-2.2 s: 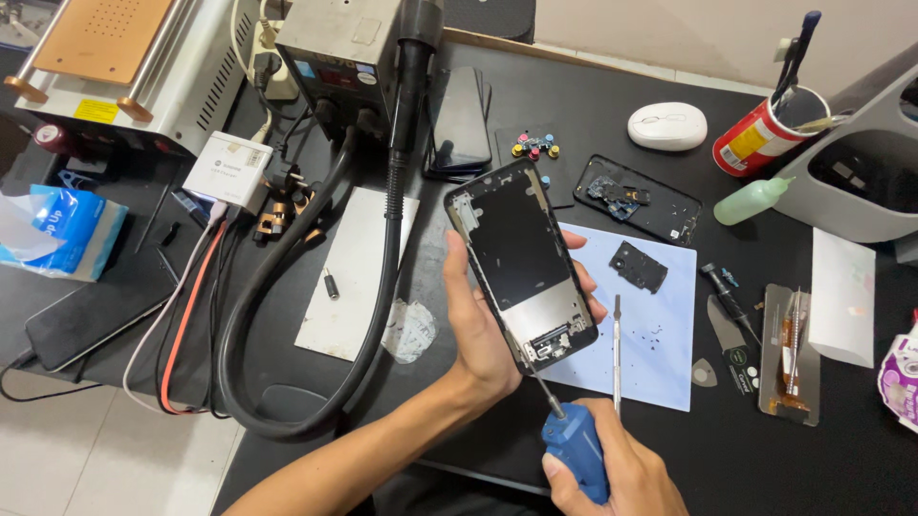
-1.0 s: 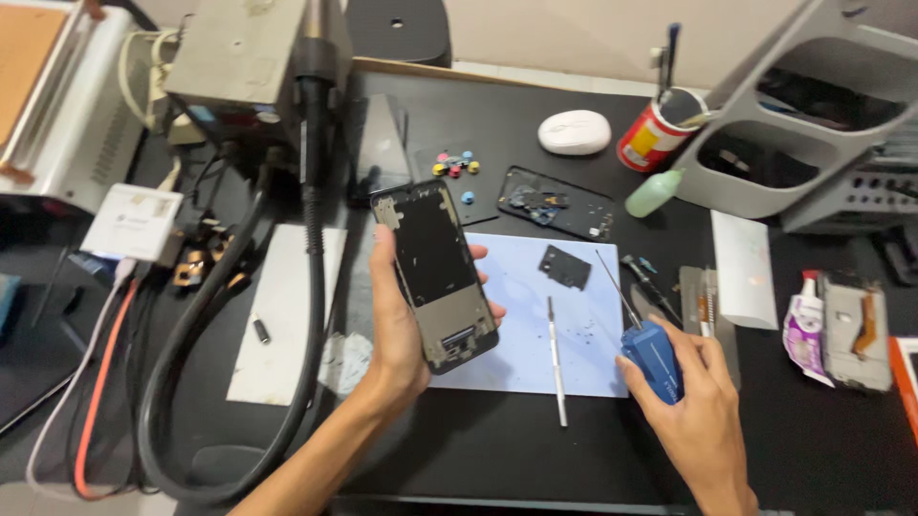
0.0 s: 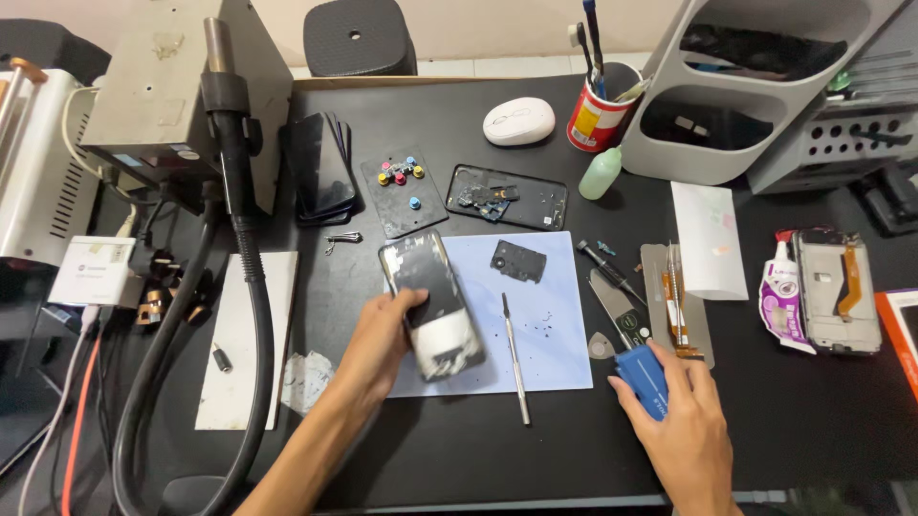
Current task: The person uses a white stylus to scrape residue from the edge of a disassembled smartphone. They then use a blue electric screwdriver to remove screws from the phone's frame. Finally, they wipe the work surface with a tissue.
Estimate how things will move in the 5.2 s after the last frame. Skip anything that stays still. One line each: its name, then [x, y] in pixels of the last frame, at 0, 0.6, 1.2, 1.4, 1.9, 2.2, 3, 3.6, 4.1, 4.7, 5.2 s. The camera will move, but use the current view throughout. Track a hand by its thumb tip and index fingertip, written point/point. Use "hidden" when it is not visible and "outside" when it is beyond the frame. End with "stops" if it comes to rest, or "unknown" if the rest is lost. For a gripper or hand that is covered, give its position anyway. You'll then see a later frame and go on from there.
disassembled smartphone frame: [432, 304] [485, 190] stops
blue electric screwdriver: [647, 384] [642, 393] [660, 406] stops
thin silver-white stylus: [515, 358] [515, 358] [515, 358] [515, 359] [586, 334] [587, 344] [577, 342] stops
bunch of small black residue crumbs: [542, 325] [542, 325] [542, 325] [542, 325] [542, 325] [542, 325] [506, 322] [474, 318] [446, 348] stops
left hand: [422, 291]/[432, 302] [480, 193]/[489, 193] [478, 211]/[488, 211] [473, 229]/[493, 221] [442, 302]/[457, 282] [457, 338]/[457, 300] [410, 305]/[428, 280] [395, 296]/[422, 280] [408, 303]/[440, 284] [391, 296]/[430, 280] [400, 297]/[436, 281]
right hand: [614, 384]/[656, 347] [622, 393]/[646, 356] [551, 417]/[559, 382] [517, 408]/[534, 376] [584, 382]/[583, 367] [578, 375]/[585, 359] [437, 382]/[468, 313] [446, 385]/[447, 329] [441, 387]/[496, 328] [425, 362]/[425, 321] [462, 365]/[469, 311]

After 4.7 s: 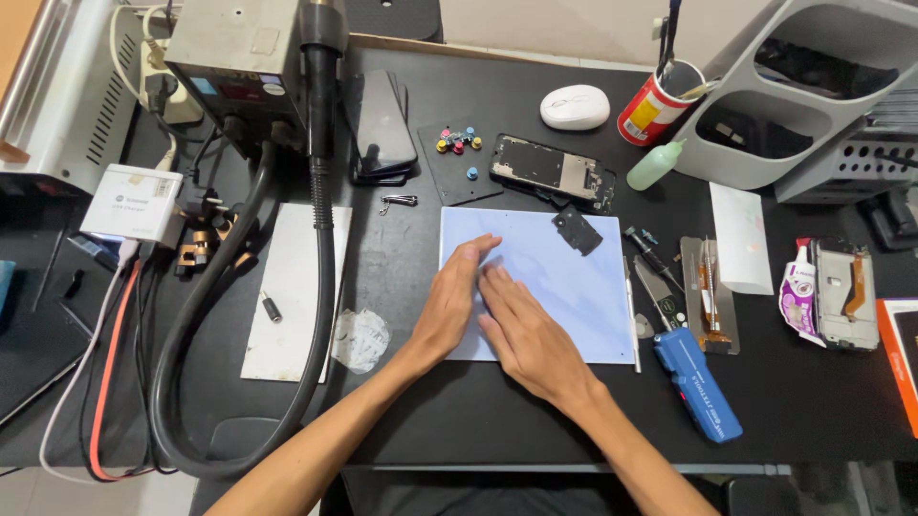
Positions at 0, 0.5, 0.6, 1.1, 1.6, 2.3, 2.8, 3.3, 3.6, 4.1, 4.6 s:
left hand: [465, 250]/[494, 242] [475, 252]/[501, 244] [473, 251]/[501, 243] [475, 251]/[501, 243] [479, 259]/[498, 240] [484, 257]/[504, 243] [479, 259]/[501, 246] [492, 270]/[507, 252] [491, 270]/[506, 250] [494, 275]/[507, 254] [496, 275]/[508, 255]
right hand: [484, 322]/[486, 282] [520, 329]/[530, 276] [507, 344]/[508, 293] [514, 350]/[500, 301] [498, 258]/[503, 213] [534, 341]/[564, 287] [531, 310]/[521, 278] [599, 385]/[618, 356] [596, 395]/[610, 380] [573, 365]/[580, 361] [562, 390]/[618, 341]

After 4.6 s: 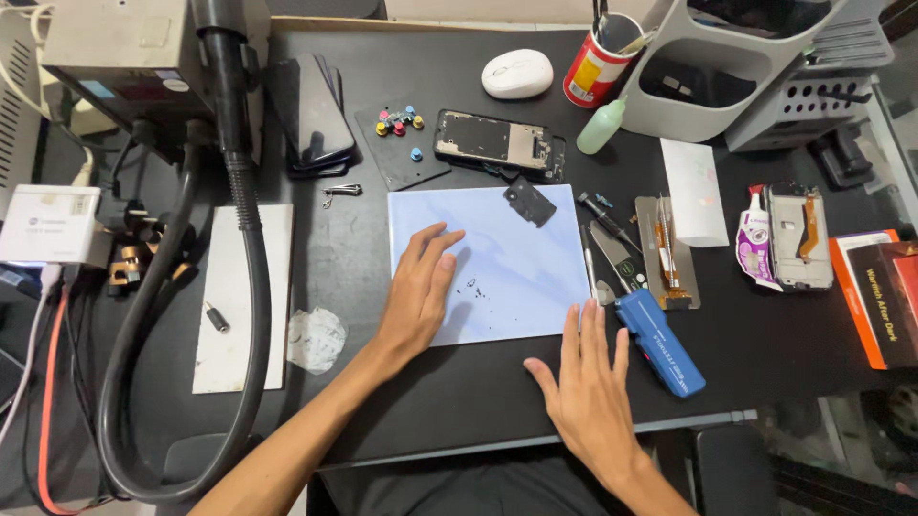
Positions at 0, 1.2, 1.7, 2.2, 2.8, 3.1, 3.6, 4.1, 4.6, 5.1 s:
left hand: [447, 257]/[459, 236] [429, 247]/[451, 230] [425, 245]/[449, 228] [423, 244]/[445, 227] [393, 227]/[424, 214] [404, 234]/[433, 221] [416, 240]/[442, 226] [419, 242]/[445, 227] stops
right hand: [530, 363]/[580, 308] [510, 317]/[487, 289] [490, 302]/[465, 270] [464, 279]/[450, 246] [420, 351]/[415, 299] [470, 351]/[481, 291] [492, 339]/[486, 288] [477, 351]/[492, 290] [477, 344]/[485, 284] [472, 336]/[467, 279]

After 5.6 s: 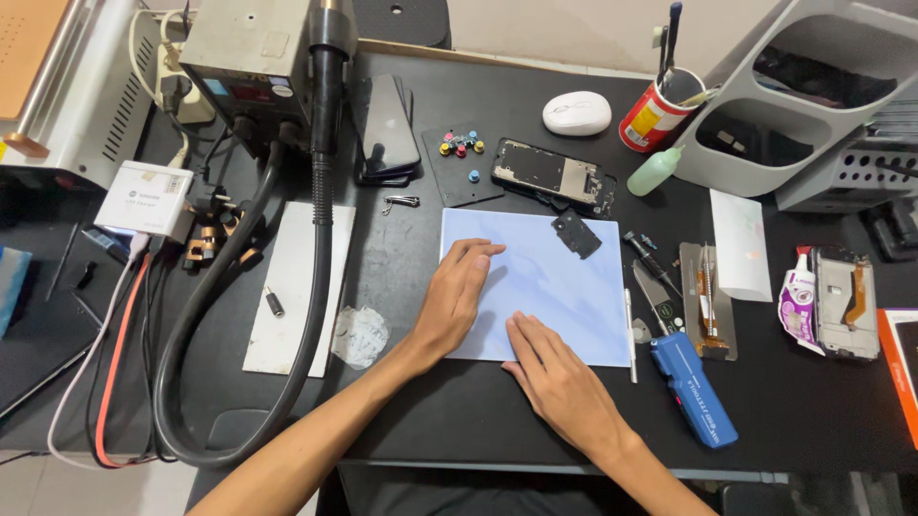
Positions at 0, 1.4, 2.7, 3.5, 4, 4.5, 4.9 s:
white folded tissue sheet: [740, 245] [740, 245] [740, 245] [740, 245] [740, 245] [756, 246] [806, 295]
left hand: [479, 258]/[499, 250] [480, 261]/[501, 259] [485, 265]/[503, 267] [504, 287]/[506, 268] [644, 314]/[645, 294] [736, 283]/[770, 258] [836, 295]/[823, 281]
right hand: [506, 368]/[513, 321] [543, 348]/[533, 315] [532, 391]/[512, 364] [597, 316]/[599, 305] [775, 318]/[798, 307] [825, 328]/[848, 322] [871, 307]/[895, 301]

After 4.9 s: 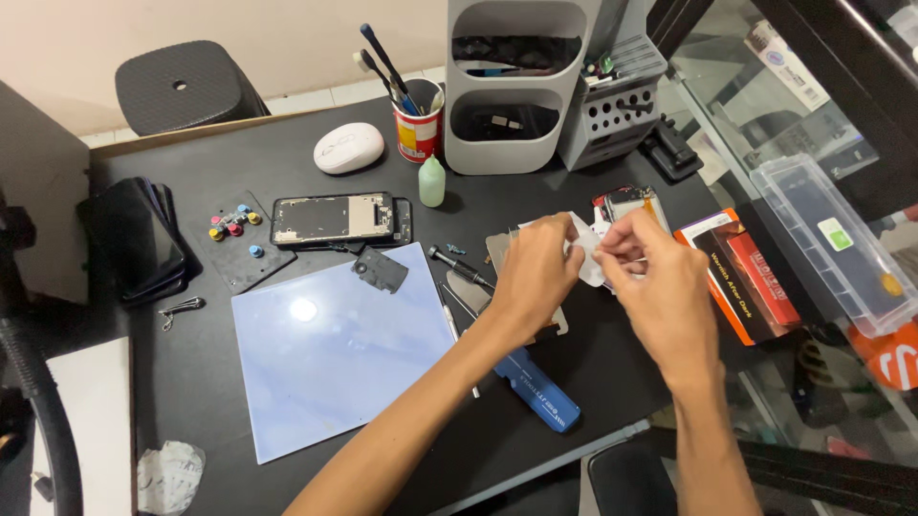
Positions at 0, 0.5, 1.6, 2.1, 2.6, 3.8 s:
white folded tissue sheet: [577, 247] [585, 226] [546, 224] stops
left hand: [581, 246]/[568, 236] [599, 219]/[590, 219] [341, 297]/[337, 273] [291, 346]/[272, 300] [294, 349]/[276, 303] [297, 353]/[278, 308]
right hand: [596, 253]/[610, 241] [629, 228]/[621, 210] [461, 297]/[461, 290] [298, 461]/[282, 390] [372, 478]/[428, 396] [365, 429]/[376, 420]

